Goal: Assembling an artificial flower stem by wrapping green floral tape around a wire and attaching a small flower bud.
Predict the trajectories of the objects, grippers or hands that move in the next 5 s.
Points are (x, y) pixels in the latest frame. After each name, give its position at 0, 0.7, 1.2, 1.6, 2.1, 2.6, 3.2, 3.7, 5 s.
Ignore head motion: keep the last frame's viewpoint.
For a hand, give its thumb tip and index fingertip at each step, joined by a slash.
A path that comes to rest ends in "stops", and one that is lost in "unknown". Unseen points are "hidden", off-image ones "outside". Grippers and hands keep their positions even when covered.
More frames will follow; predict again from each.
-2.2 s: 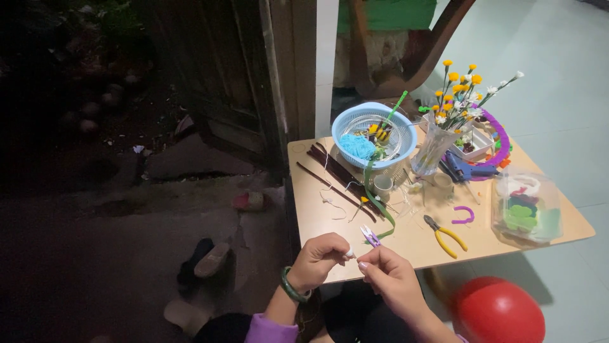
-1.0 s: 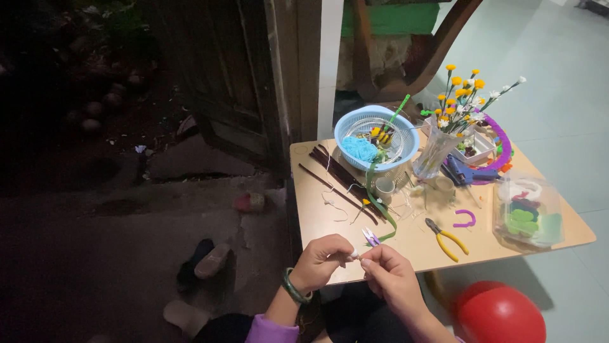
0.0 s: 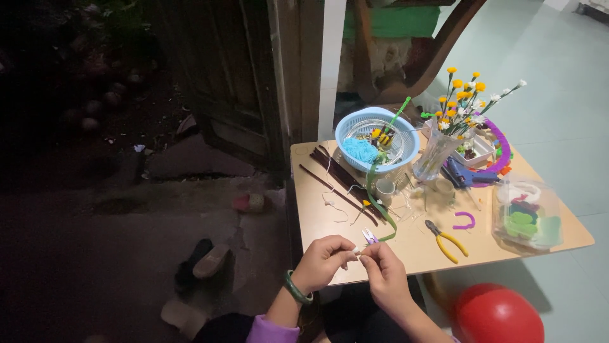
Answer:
left hand: (351, 256)/(355, 256) (350, 258)/(356, 254) (355, 266)/(361, 264) (354, 267)/(361, 262) (354, 269)/(359, 266) (356, 268)/(360, 265) (362, 275)/(363, 273) (363, 279)/(364, 277) (351, 260)/(358, 257)
right hand: (365, 261)/(363, 260) (364, 259)/(361, 259) (365, 251)/(362, 264) (368, 252)/(366, 263) (373, 264)/(369, 270) (370, 262)/(369, 270) (375, 271)/(375, 274) (392, 274)/(392, 278) (446, 249)/(457, 253)

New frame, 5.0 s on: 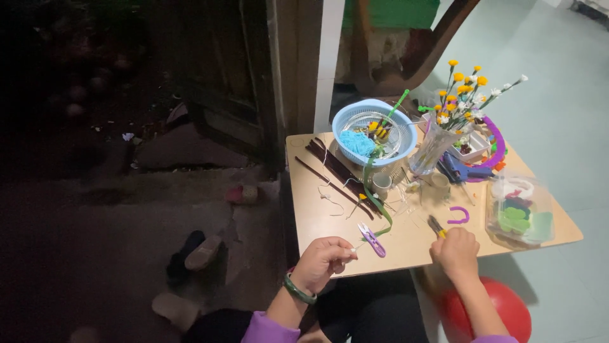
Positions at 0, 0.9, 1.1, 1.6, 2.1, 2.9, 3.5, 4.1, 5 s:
yellow-handled pliers: (442, 232) (375, 254) (375, 256) (374, 260) (374, 259) (374, 262) (375, 263) (375, 263) (407, 239)
small white flower bud on wire: (353, 252) (356, 256) (358, 259) (358, 260) (359, 261) (359, 264) (359, 265) (361, 264) (355, 251)
left hand: (346, 254)/(353, 252) (347, 257)/(354, 257) (350, 260)/(355, 259) (351, 262)/(356, 262) (353, 262)/(358, 263) (353, 265)/(358, 267) (352, 265)/(358, 266) (353, 264)/(358, 265) (351, 256)/(355, 257)
right hand: (440, 243)/(450, 246) (376, 270)/(385, 282) (375, 271)/(385, 284) (373, 272)/(381, 280) (374, 271)/(380, 280) (372, 274)/(381, 283) (373, 274)/(381, 283) (373, 275)/(381, 285) (399, 245)/(416, 260)

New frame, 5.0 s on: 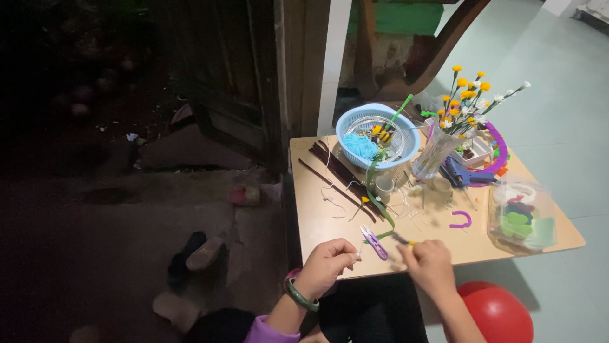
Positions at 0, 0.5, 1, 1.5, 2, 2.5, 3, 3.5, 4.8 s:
yellow-handled pliers: (409, 244) (424, 240) (428, 244) stops
small white flower bud on wire: (358, 254) (359, 252) (359, 254) (356, 251) (354, 250) (354, 248) (353, 251) (347, 243) (344, 240)
left hand: (354, 259)/(358, 260) (356, 256)/(359, 258) (356, 257)/(360, 259) (354, 256)/(357, 255) (354, 254)/(355, 255) (353, 254)/(355, 255) (352, 254)/(355, 256) (344, 248)/(350, 245) (338, 244)/(340, 240)
right hand: (401, 249)/(417, 265) (416, 244)/(427, 248) (439, 241)/(431, 222) (444, 250)/(442, 241) (425, 242)/(418, 227) (425, 239)/(417, 225) (458, 261)/(436, 249) (451, 275)/(444, 261) (364, 248)/(359, 243)

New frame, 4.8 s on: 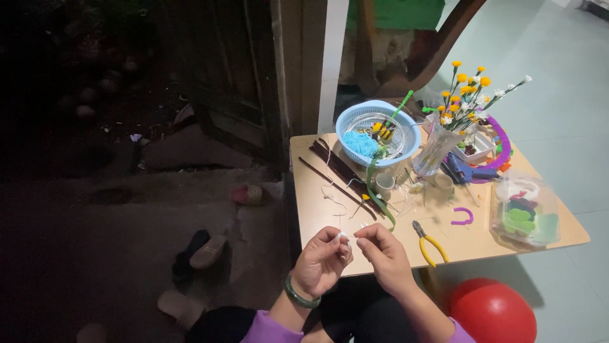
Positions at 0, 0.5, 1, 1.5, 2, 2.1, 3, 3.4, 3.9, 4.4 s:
right hand: (362, 244)/(357, 239) (357, 244)/(354, 243) (358, 248)/(357, 249) (359, 249)/(361, 250) (354, 261)/(353, 244) (354, 260)/(353, 244) (354, 263)/(354, 248) (351, 253)/(351, 244) (351, 248)/(350, 246) (352, 245)/(352, 246)

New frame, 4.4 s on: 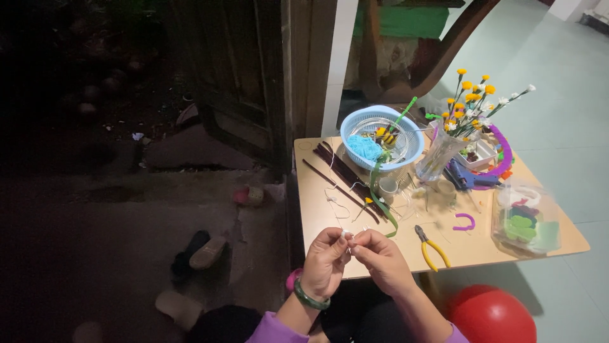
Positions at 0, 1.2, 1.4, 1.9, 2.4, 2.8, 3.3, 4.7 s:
yellow-handled pliers: (429, 246) (429, 246) (429, 246) (429, 246) (427, 244) (426, 243) (425, 242) (382, 251)
small white flower bud on wire: (346, 235) (345, 229) (362, 234) (355, 246) hidden hidden hidden hidden
left hand: (342, 240)/(342, 234) (326, 234)/(328, 225) (318, 224)/(316, 212) (361, 253)/(357, 222) (360, 247)/(360, 242) (367, 256)/(366, 251) (356, 247)/(361, 245) (360, 255)/(369, 264)
right hand: (355, 248)/(354, 249) (362, 232)/(359, 229) (374, 235)/(372, 231) (365, 252)/(363, 246) (374, 249)/(378, 252) (383, 254)/(383, 257) (422, 251)/(432, 251) (378, 264)/(386, 276)

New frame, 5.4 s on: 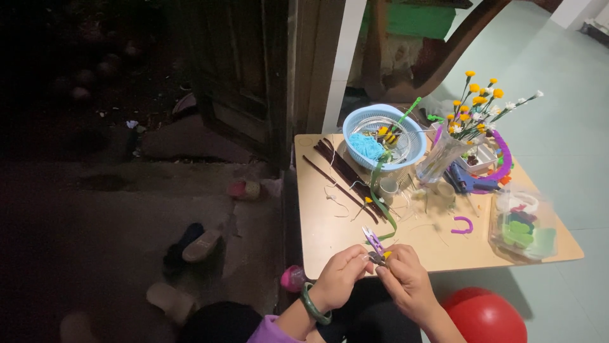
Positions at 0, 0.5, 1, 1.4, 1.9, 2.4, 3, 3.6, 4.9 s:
yellow-handled pliers: (385, 258) (386, 265) (387, 272) (386, 269) (388, 266) (388, 266) (387, 269) (385, 267) (382, 267)
left hand: (363, 259)/(371, 269) (365, 270)/(368, 282) (367, 275)/(369, 287) (369, 269)/(372, 280) (367, 265)/(372, 275) (367, 271)/(370, 278) (364, 273)/(372, 281) (366, 269)/(372, 277) (366, 266)/(366, 264)

